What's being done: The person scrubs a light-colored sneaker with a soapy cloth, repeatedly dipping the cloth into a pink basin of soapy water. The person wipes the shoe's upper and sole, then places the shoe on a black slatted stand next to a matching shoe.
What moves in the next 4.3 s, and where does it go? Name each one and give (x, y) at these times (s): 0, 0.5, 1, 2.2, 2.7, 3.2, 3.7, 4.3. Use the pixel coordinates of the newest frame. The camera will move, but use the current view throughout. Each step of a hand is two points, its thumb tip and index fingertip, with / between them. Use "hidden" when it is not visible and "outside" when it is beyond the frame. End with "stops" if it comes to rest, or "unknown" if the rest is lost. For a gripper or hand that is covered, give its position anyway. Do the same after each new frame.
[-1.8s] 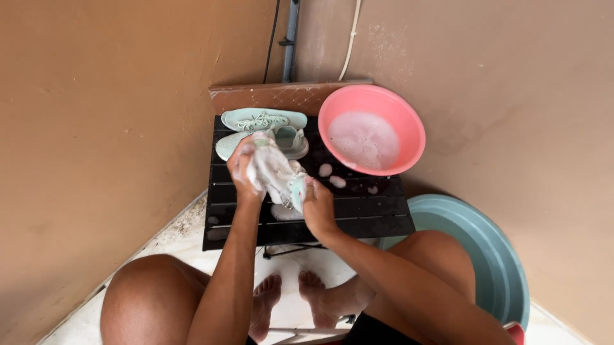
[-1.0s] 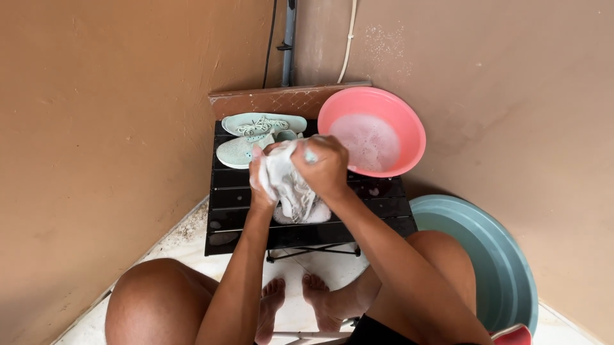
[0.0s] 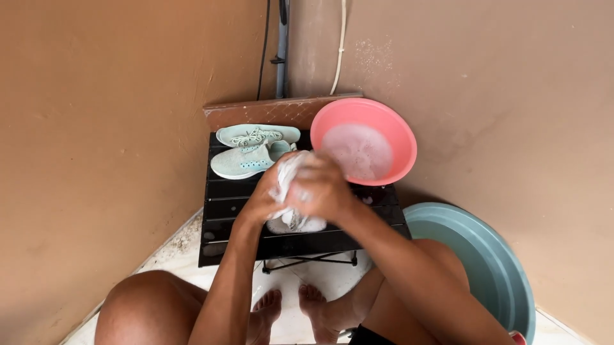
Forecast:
soapy white cloth: (290, 184) (294, 183) (299, 180) (294, 182) (287, 185) (284, 171) (282, 184) (280, 184)
mint green scrub brush: (302, 194) (304, 188) (324, 162) (316, 177) (309, 184) (290, 208) (303, 182) (297, 197)
left hand: (307, 198)/(308, 147) (298, 212)/(306, 157) (314, 192)/(313, 148) (303, 195)/(307, 144) (273, 157)/(299, 157) (269, 158)/(285, 151) (281, 156)/(285, 144) (269, 153)/(282, 148)
right hand: (281, 183)/(295, 195) (291, 170)/(301, 185) (319, 151)/(321, 165) (302, 164)/(310, 175) (297, 169)/(307, 186) (274, 196)/(294, 210) (294, 169)/(303, 183) (290, 190)/(299, 202)

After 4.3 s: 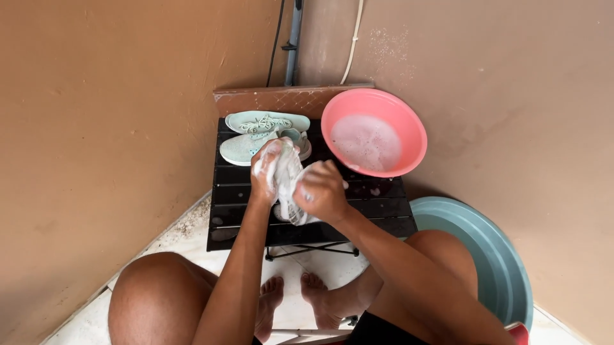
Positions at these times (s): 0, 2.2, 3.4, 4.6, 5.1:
soapy white cloth: (287, 176) (295, 178) (304, 173) (303, 175) (298, 173)
mint green scrub brush: (304, 190) (315, 178) (318, 203) (325, 172) (321, 179)
left hand: (277, 145)/(290, 140) (295, 141)/(310, 153) (318, 201)/(327, 148) (302, 148)/(309, 143) (287, 143)/(312, 145)
right hand: (297, 182)/(306, 195) (303, 159)/(316, 179) (299, 174)/(315, 193) (330, 147)/(327, 165) (326, 156)/(326, 179)

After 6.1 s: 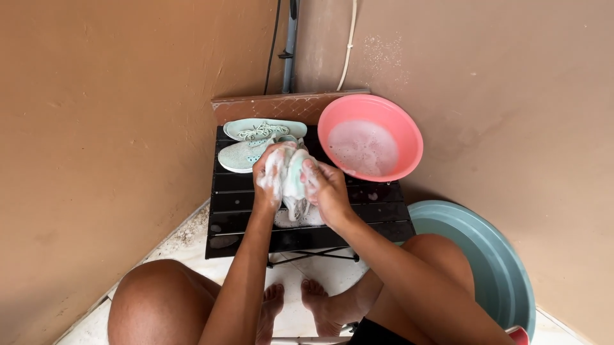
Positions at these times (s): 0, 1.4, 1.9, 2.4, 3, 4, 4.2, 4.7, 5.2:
mint green scrub brush: (298, 177) (296, 189) (301, 203) (295, 181) (300, 191) (304, 194) (303, 194) (302, 192) (305, 184)
left hand: (281, 154)/(294, 150) (259, 161)/(270, 150) (257, 160)/(270, 149) (264, 159)/(278, 148) (263, 159)/(278, 148) (268, 159)/(283, 148) (268, 158)/(283, 148) (270, 160)/(285, 151) (279, 159)/(292, 153)
right hand: (306, 161)/(299, 178) (295, 169)/(298, 190) (299, 182)/(305, 203) (301, 158)/(302, 183) (312, 164)/(306, 189) (309, 166)/(306, 190) (309, 166)/(305, 191) (311, 165)/(309, 191) (317, 164)/(310, 182)

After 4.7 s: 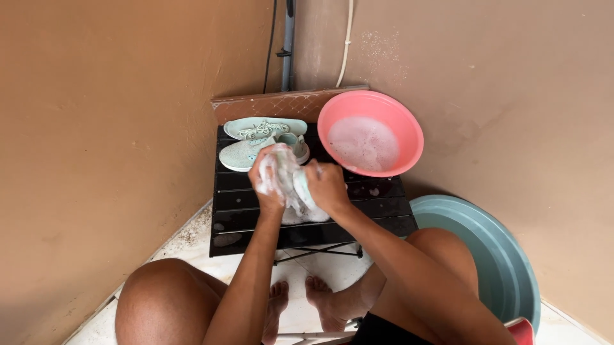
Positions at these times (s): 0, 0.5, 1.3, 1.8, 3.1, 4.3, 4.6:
soapy white cloth: (282, 178) (290, 178) (274, 171) (289, 178) (287, 175) (298, 176) (300, 178)
mint green scrub brush: (303, 187) (307, 179) (292, 196) (311, 171) (302, 181) (321, 154) (321, 157)
left hand: (270, 156)/(286, 146) (280, 154)/(293, 148) (261, 154)/(274, 151) (277, 155)/(290, 150) (286, 153)/(300, 150) (294, 154)/(307, 150) (294, 155)/(307, 150)
right hand: (311, 160)/(311, 186) (317, 159)/(311, 177) (309, 168)/(300, 170) (324, 158)/(321, 159) (318, 164)/(313, 173) (338, 148)/(329, 156) (337, 149)/(329, 157)

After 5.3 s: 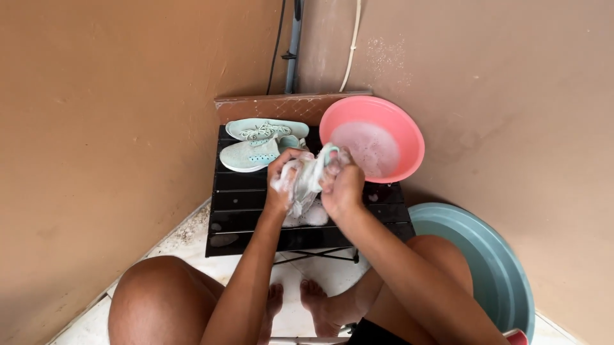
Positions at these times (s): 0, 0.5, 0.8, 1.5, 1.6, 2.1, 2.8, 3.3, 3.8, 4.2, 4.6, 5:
soapy white cloth: (301, 184) (292, 178) (288, 176) (289, 182) (291, 185) (284, 184) (285, 187) (291, 193) (288, 188) (284, 188) (278, 185) (282, 191)
mint green scrub brush: (326, 163) (305, 177) (299, 185) (306, 178) (309, 178) (307, 187) (306, 190) (302, 183) (306, 192) (304, 197) (300, 194) (296, 185)
left hand: (299, 162)/(313, 156) (295, 156)/(309, 156) (289, 153)/(301, 158) (283, 159)/(290, 156) (284, 160)/(291, 158) (275, 162)/(285, 161) (273, 165)/(285, 161) (287, 164)/(294, 155) (283, 164)/(294, 155) (277, 164)/(290, 154) (270, 167)/(285, 157) (269, 168)/(284, 157)
right hand: (343, 154)/(335, 162) (326, 163)/(320, 172) (315, 171)/(307, 178) (311, 167)/(303, 178) (316, 167)/(305, 178) (310, 170)/(305, 184) (311, 169)/(310, 187) (311, 160)/(310, 180) (313, 171)/(309, 186) (308, 173)/(305, 189) (305, 173)/(306, 188) (306, 165)/(301, 184)

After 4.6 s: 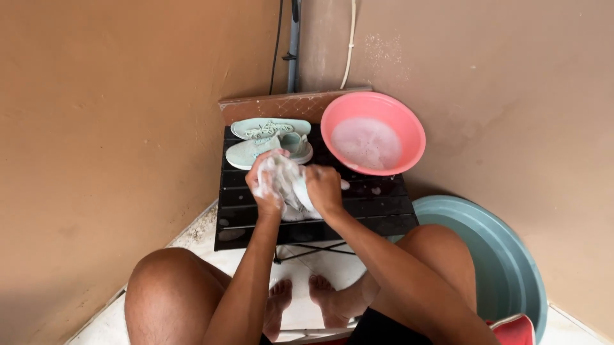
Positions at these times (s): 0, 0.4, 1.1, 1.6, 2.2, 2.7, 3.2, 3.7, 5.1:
mint green scrub brush: (303, 191) (299, 182) (298, 186) (303, 179) (306, 196) (316, 163) hidden hidden (315, 171)
right hand: (307, 170)/(308, 185) (308, 162)/(303, 180) (305, 165)/(302, 180) (312, 160)/(305, 175) (305, 169)/(307, 186) (312, 152)/(316, 159) (342, 132)/(353, 126) (331, 144)/(344, 135) (305, 165)/(312, 180)

